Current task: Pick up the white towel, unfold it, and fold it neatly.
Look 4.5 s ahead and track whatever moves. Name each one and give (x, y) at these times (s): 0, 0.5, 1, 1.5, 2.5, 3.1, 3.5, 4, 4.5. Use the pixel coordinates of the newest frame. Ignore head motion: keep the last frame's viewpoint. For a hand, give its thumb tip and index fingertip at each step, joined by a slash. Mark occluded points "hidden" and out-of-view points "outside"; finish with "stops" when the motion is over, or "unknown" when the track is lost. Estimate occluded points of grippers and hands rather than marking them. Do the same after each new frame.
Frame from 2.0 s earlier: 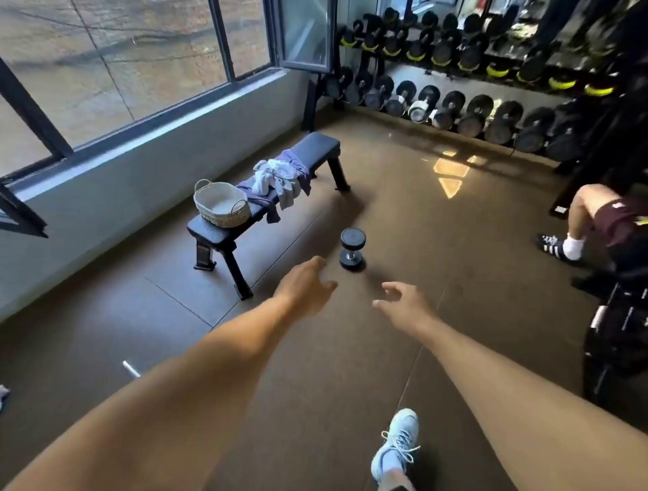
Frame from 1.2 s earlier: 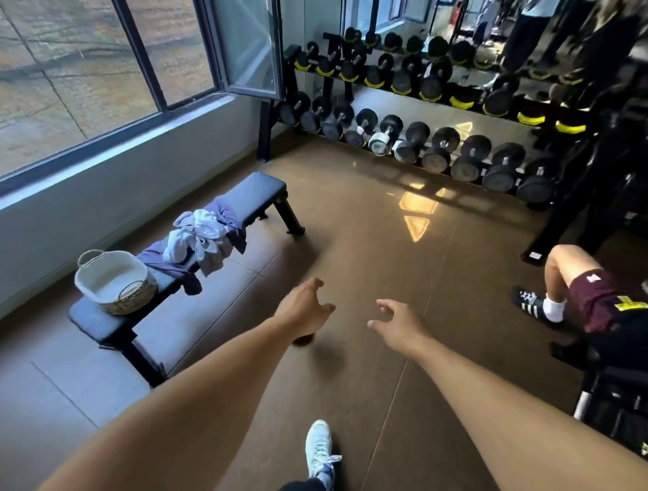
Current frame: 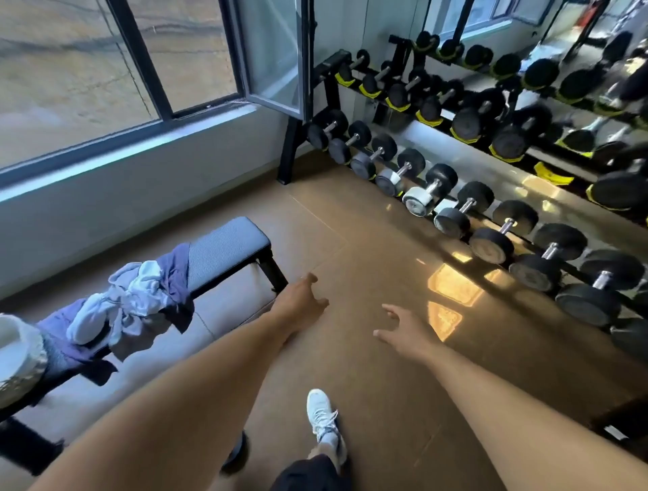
left hand: (327, 298)/(314, 278) (270, 221)/(259, 213) (226, 204)/(212, 204) (169, 223)/(150, 232) (54, 272)/(40, 277) (4, 275)/outside (26, 313)/(26, 307) (82, 314)/(86, 314) (88, 316)/(94, 316)
right hand: (374, 333)/(383, 305) (320, 219)/(322, 204) (265, 195)/(262, 185) (198, 207)/(184, 206) (106, 261)/(97, 262) (63, 262)/(63, 256) (70, 303)/(74, 297) (102, 320)/(92, 315) (111, 316)/(101, 303)

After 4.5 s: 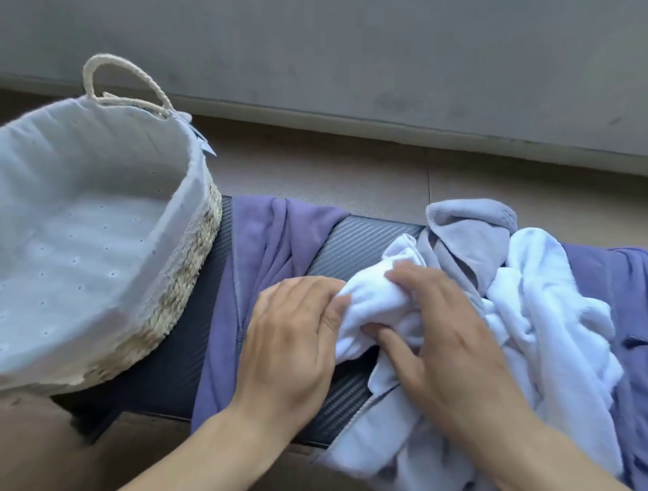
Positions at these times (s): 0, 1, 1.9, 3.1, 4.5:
white towel: (373, 299) (342, 411) (292, 409) (348, 341) (373, 429)
left hand: (339, 293)/(345, 292) (246, 381)/(283, 358) (288, 227)/(322, 251) (293, 291)/(272, 296) (309, 333)/(323, 342)
right hand: (379, 331)/(390, 274) (416, 412)/(471, 347) (306, 362)/(332, 280) (418, 270)/(423, 213) (352, 308)/(383, 333)

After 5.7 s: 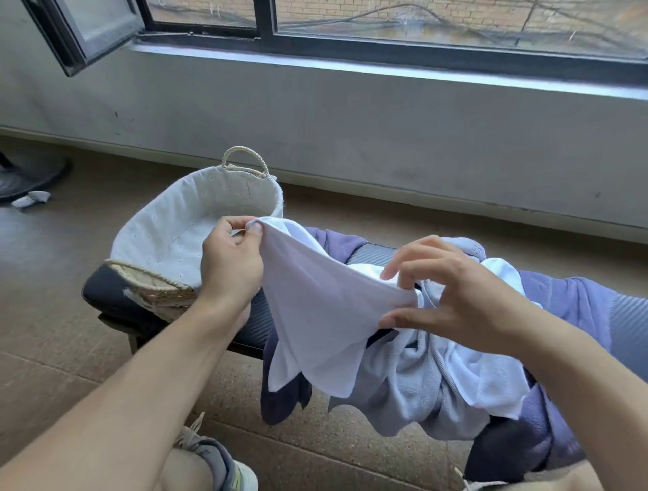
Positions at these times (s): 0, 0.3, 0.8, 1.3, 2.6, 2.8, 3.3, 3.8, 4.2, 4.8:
white towel: (324, 304) (328, 284) (333, 290) (323, 301) (451, 350) (379, 343) (374, 329) (369, 358) (373, 362) (374, 365)
left hand: (253, 218)/(261, 221) (233, 209)/(244, 208) (241, 215)/(253, 217) (248, 217)/(260, 219) (258, 174)/(267, 185) (297, 211)/(291, 226) (315, 225)/(313, 238) (357, 272)/(360, 267) (362, 278)/(370, 273) (380, 294)/(378, 280)
right hand: (382, 324)/(407, 302) (437, 261)/(448, 275) (443, 267)/(436, 255) (411, 300)/(410, 287) outside/(638, 139) (508, 235)/(509, 214) (449, 244)/(443, 234) (378, 288)/(364, 270) (373, 278)/(376, 274) (367, 278)/(373, 267)

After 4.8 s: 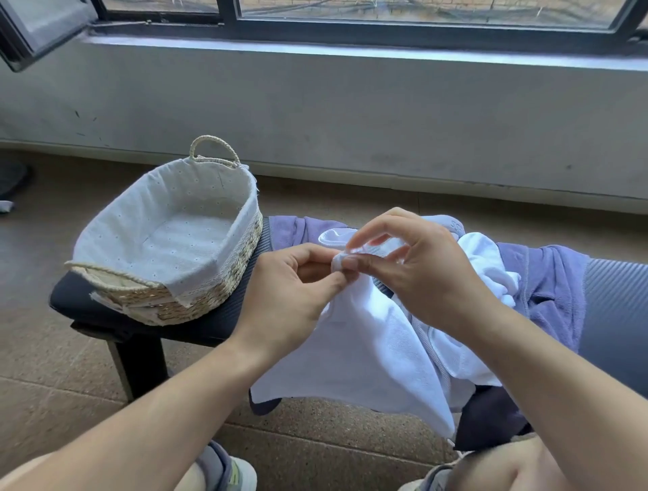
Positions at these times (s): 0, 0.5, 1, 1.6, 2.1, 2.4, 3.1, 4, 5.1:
white towel: (354, 346) (345, 370) (361, 334) (397, 301) (359, 218) (378, 272) (363, 290) (363, 290) (359, 293)
left hand: (356, 274)/(354, 261) (344, 264)/(359, 254) (363, 327)/(354, 295) (371, 331)/(364, 319) (286, 217)/(270, 204) (296, 301)/(303, 285) (272, 307)/(280, 306) (283, 314)/(278, 308) (252, 258)/(258, 260)
right hand: (341, 259)/(347, 247) (342, 318)/(409, 281) (374, 250)/(393, 244) (428, 181)/(435, 205) (456, 190)/(465, 188) (464, 287)/(463, 276) (284, 363)/(285, 333) (286, 318)/(297, 301) (442, 287)/(434, 253)

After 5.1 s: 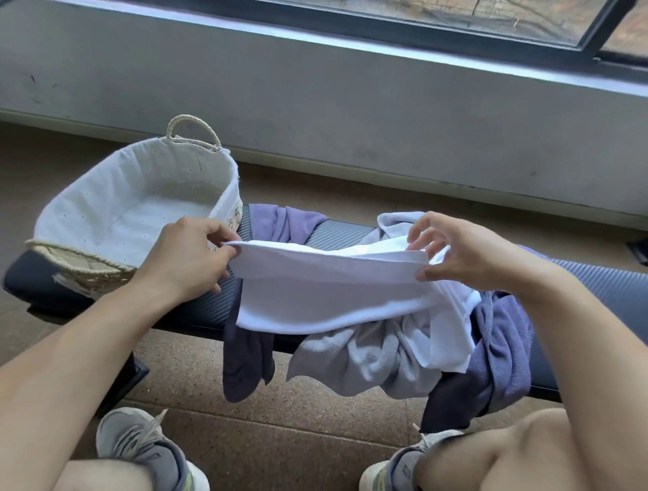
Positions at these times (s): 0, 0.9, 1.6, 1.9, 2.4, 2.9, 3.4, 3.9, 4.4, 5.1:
white towel: (339, 283) (337, 284) (336, 285) (336, 285) (335, 285) (338, 285) (336, 268) (339, 281) stops
left hand: (233, 245)/(239, 247) (229, 265)/(234, 264) (227, 274)/(233, 275) (223, 281)/(232, 281) (224, 277)/(234, 280) (243, 282)/(240, 285) (249, 197)/(245, 216) (257, 288)/(233, 268) (239, 305)/(226, 290) (273, 288)/(249, 282)
right hand: (417, 280)/(412, 248) (412, 271)/(427, 270) (418, 291)/(416, 273) (410, 277)/(419, 274) (406, 269)/(405, 254) (419, 264)/(428, 271) (427, 191)/(431, 212) (420, 289)/(431, 263) (415, 301)/(424, 266) (397, 269)/(434, 269)

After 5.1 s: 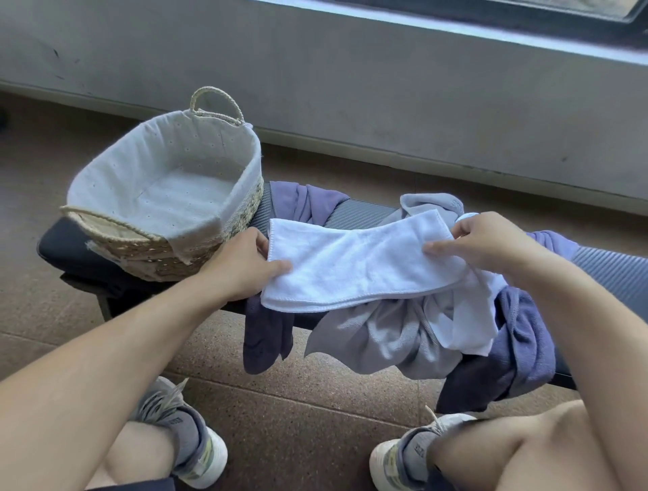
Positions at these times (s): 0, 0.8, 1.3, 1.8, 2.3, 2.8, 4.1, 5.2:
white towel: (362, 263) (349, 268) (343, 272) (358, 248) (380, 254) stops
left hand: (294, 263)/(271, 258) (262, 256)/(249, 269) (283, 244)/(267, 252) (278, 216)/(267, 217) (303, 235)/(288, 225) (325, 252)/(300, 235) (317, 249)/(302, 249) (299, 253)/(299, 245)
right hand: (422, 249)/(461, 250) (405, 266)/(424, 251) (402, 240)/(431, 264) (424, 228)/(438, 218) (304, 288)/(318, 259) (313, 260)/(314, 261) (318, 259)/(320, 258) (310, 262)/(324, 260)

